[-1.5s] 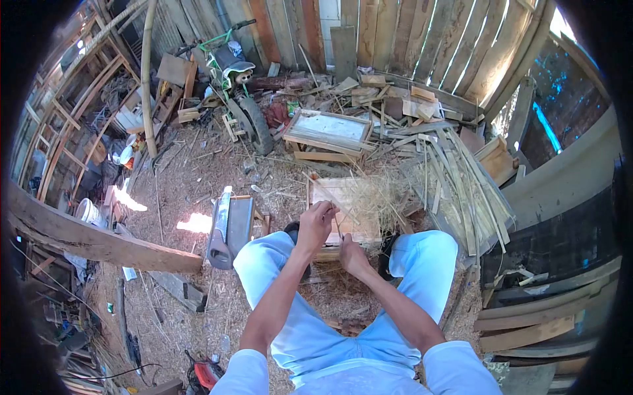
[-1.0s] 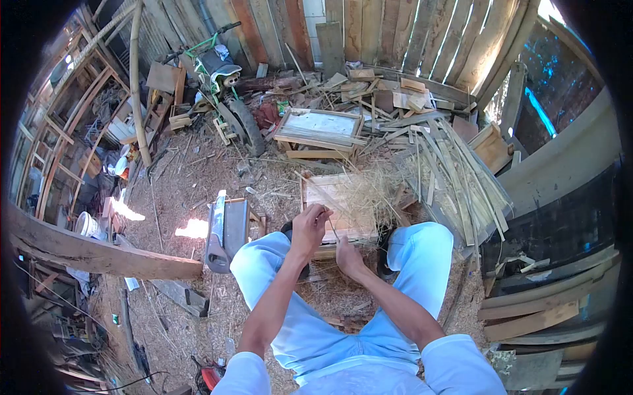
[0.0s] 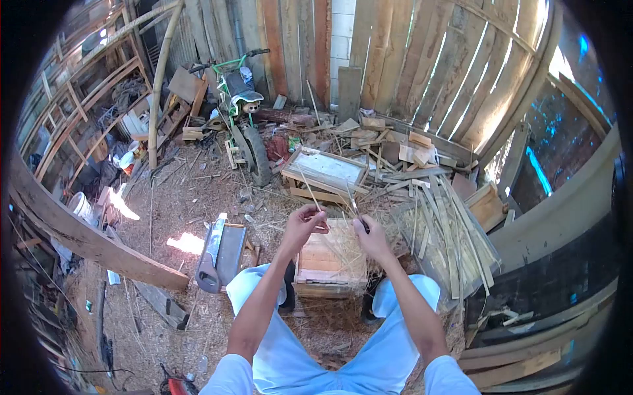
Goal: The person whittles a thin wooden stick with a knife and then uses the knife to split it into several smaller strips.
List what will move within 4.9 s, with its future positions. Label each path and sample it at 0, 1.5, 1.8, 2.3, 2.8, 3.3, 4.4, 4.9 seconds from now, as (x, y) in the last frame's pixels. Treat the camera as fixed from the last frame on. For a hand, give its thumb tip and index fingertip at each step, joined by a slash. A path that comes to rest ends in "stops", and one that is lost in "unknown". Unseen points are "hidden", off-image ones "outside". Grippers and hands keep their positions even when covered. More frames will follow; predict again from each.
knife with dark handle: (356, 210) (348, 215) (349, 212) (418, 191) (377, 202) (374, 196) (394, 199) (368, 209)
thin wooden stick: (313, 196) (367, 187) (367, 184) (360, 207) (361, 189) (366, 199) (337, 190) (303, 189)
left hand: (322, 212)/(324, 208) (340, 214)/(342, 220) (341, 213)/(345, 219) (331, 231)/(337, 233) (337, 219)/(341, 220) (341, 229)/(344, 229) (333, 212)/(339, 215) (335, 208)/(339, 210)
right hand: (354, 220)/(358, 225) (351, 218)/(355, 212) (354, 214)/(358, 209) (415, 193)/(415, 194) (378, 206)/(378, 205) (376, 204)/(378, 202) (384, 204)/(383, 212) (358, 217)/(357, 222)

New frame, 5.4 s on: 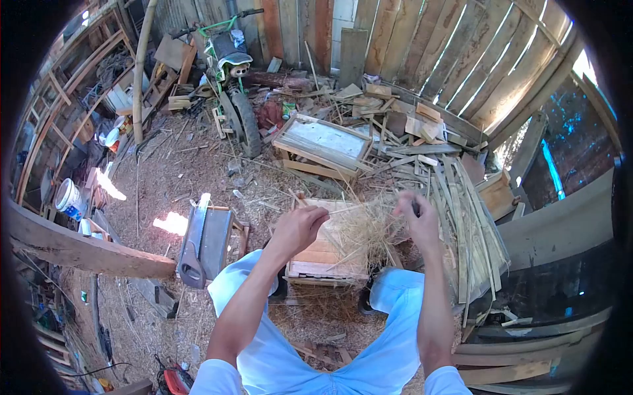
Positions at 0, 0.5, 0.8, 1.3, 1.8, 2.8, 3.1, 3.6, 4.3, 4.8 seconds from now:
knife with dark handle: (408, 197) (355, 207) (419, 195) (369, 213) (406, 192) (383, 197) (430, 196) (381, 200) (398, 195) (411, 187)
thin wooden stick: (331, 209) (371, 190) (364, 200) (374, 191) (372, 204) (373, 202) (360, 199) (370, 205) (370, 210) (354, 175)
left hand: (326, 217)/(326, 214) (338, 215)/(338, 215) (328, 223)/(328, 225) (343, 219)/(342, 219) (346, 231)/(345, 239) (351, 230)/(350, 240) (333, 227)/(335, 240) (342, 232)/(341, 245) (343, 236)/(340, 246) (334, 211)/(343, 218)
right hand: (403, 197)/(399, 198) (364, 214)/(372, 221) (417, 189)/(419, 201) (372, 217)/(378, 219) (409, 195)/(410, 205) (388, 203)/(390, 205) (426, 199)/(428, 204) (388, 206)/(396, 216) (402, 198)/(410, 208) (408, 200)/(403, 201)

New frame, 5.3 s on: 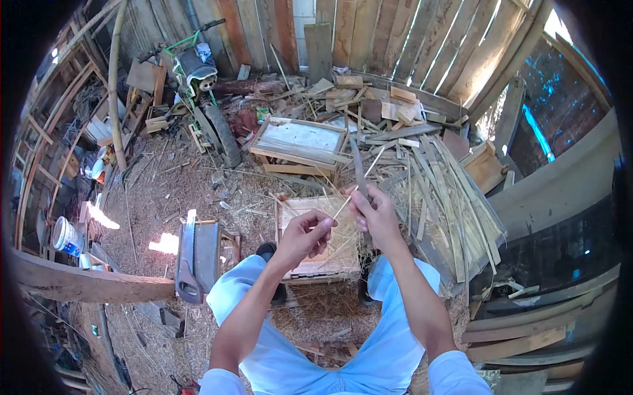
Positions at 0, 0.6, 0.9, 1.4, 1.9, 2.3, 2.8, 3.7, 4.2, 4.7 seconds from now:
knife with dark handle: (360, 179) (375, 180) (377, 181) (373, 178) (335, 204) (329, 207) (386, 184) (326, 215) (339, 209) (376, 199)
thin wooden stick: (358, 184) (332, 244) (345, 228) (363, 184) (370, 174) (371, 179) (358, 189) (363, 175) (367, 181) (351, 178)
left hand: (331, 218)/(335, 225) (310, 206)/(316, 214) (302, 204)/(300, 197) (331, 224)/(334, 229) (329, 219)/(332, 221) (328, 221)/(328, 223) (318, 227)/(318, 231) (324, 220)/(324, 217) (332, 221)/(329, 219) (313, 218)/(310, 217)
right hand: (354, 191)/(348, 190) (364, 189)/(358, 195) (366, 188)/(363, 193) (375, 180)/(368, 181) (344, 208)/(338, 209) (342, 211)/(336, 217) (391, 181)/(381, 184) (332, 218)/(325, 223) (346, 210)/(337, 212) (376, 191)/(364, 188)

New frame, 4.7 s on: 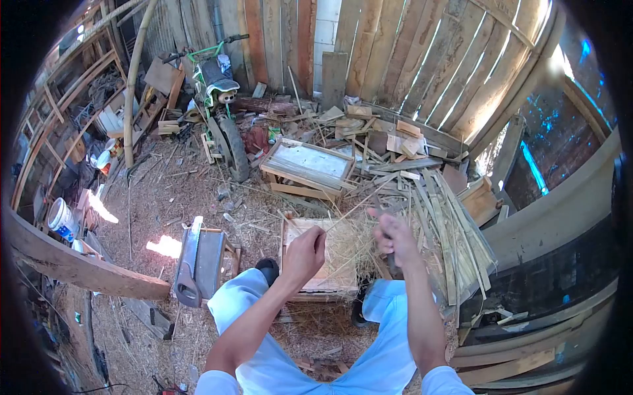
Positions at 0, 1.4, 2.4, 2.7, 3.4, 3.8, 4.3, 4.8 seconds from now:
knife with dark handle: (382, 222) (412, 215) (365, 229) (342, 236) (407, 228) (341, 238) (385, 224) (400, 225)
thin wooden stick: (362, 202) (367, 227) (377, 215) (385, 211) (373, 234) (382, 219) (374, 229) (370, 233)
left hand: (324, 235)/(321, 234) (324, 248)/(323, 246) (333, 247)/(335, 248) (339, 247)/(342, 248) (331, 258)/(329, 261) (335, 246)/(336, 243) (330, 254)/(329, 253) (323, 257)/(321, 258)
right hand: (383, 215)/(372, 212) (412, 205)/(398, 204) (369, 227)/(357, 227) (349, 239)/(339, 238) (404, 212)/(394, 213) (344, 242)/(331, 241) (386, 219)/(376, 224) (399, 214)/(389, 216)

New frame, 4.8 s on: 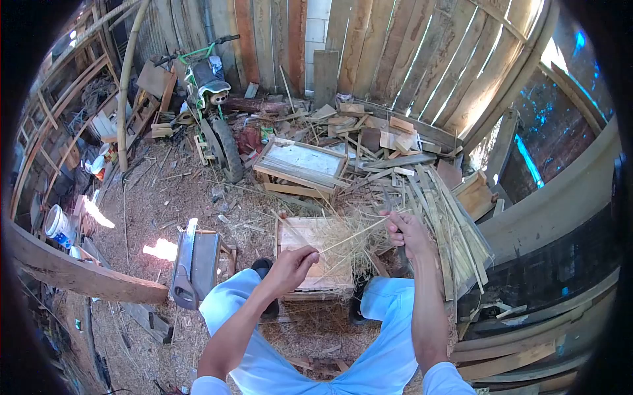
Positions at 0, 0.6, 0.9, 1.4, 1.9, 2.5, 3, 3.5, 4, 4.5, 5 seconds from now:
knife with dark handle: (394, 221) (370, 230) (394, 221) (359, 222) (343, 235) (343, 239) (346, 237) (378, 219) (400, 214) (375, 223) (368, 217)
thin wooden stick: (363, 230) (368, 224) (366, 229) (372, 222) (378, 221) (377, 223) (371, 226) (364, 230) (362, 235) (355, 207) (363, 219)
left hand: (316, 255)/(314, 256) (323, 250)/(321, 258) (319, 253)/(317, 262) (324, 250)/(324, 249) (328, 248)/(327, 244) (331, 251)/(330, 246) (329, 251)/(327, 248) (318, 253)/(316, 250) (318, 257)/(317, 253) (313, 235)/(311, 233) (318, 243)/(317, 242)
right hand: (392, 211)/(382, 213) (369, 220)/(358, 228) (395, 209)/(383, 211) (363, 222)/(352, 230) (347, 240)/(333, 236) (349, 239)/(345, 247) (351, 237)/(350, 245) (380, 217)/(378, 225) (403, 212)/(396, 213) (377, 216)/(369, 209) (369, 214)/(358, 219)

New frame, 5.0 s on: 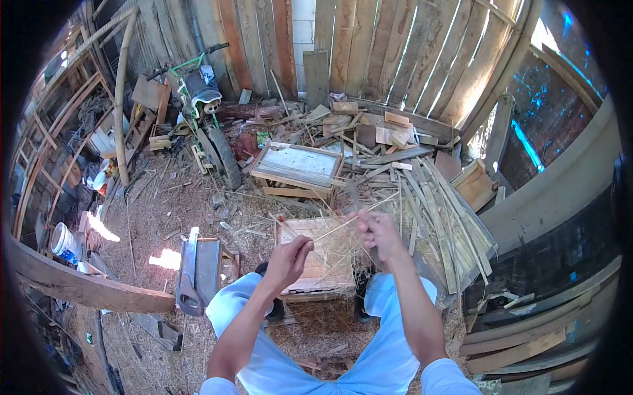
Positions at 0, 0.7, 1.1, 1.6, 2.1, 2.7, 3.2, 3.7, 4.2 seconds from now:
knife with dark handle: (360, 214) (346, 223) (355, 216) (426, 208) (348, 225) (388, 211) (345, 217) (360, 213) (359, 222)
thin wooden stick: (355, 217) (361, 216) (360, 214) (330, 212) (355, 205) (331, 187) (343, 202) (361, 214) (365, 221)
left hand: (311, 244)/(311, 243) (316, 246)/(316, 244) (318, 246)/(318, 245) (283, 245)/(284, 248) (316, 235)/(317, 239) (298, 223)/(300, 229) (310, 230)/(313, 234) (319, 243)/(319, 243) (321, 247)/(320, 247)
right hand: (360, 211)/(351, 217) (351, 227)/(339, 225) (361, 218)/(351, 215) (427, 196)/(419, 191) (348, 235)/(343, 218) (381, 210)/(387, 192) (353, 216)/(346, 207) (361, 215)/(350, 218) (365, 220)/(352, 221)

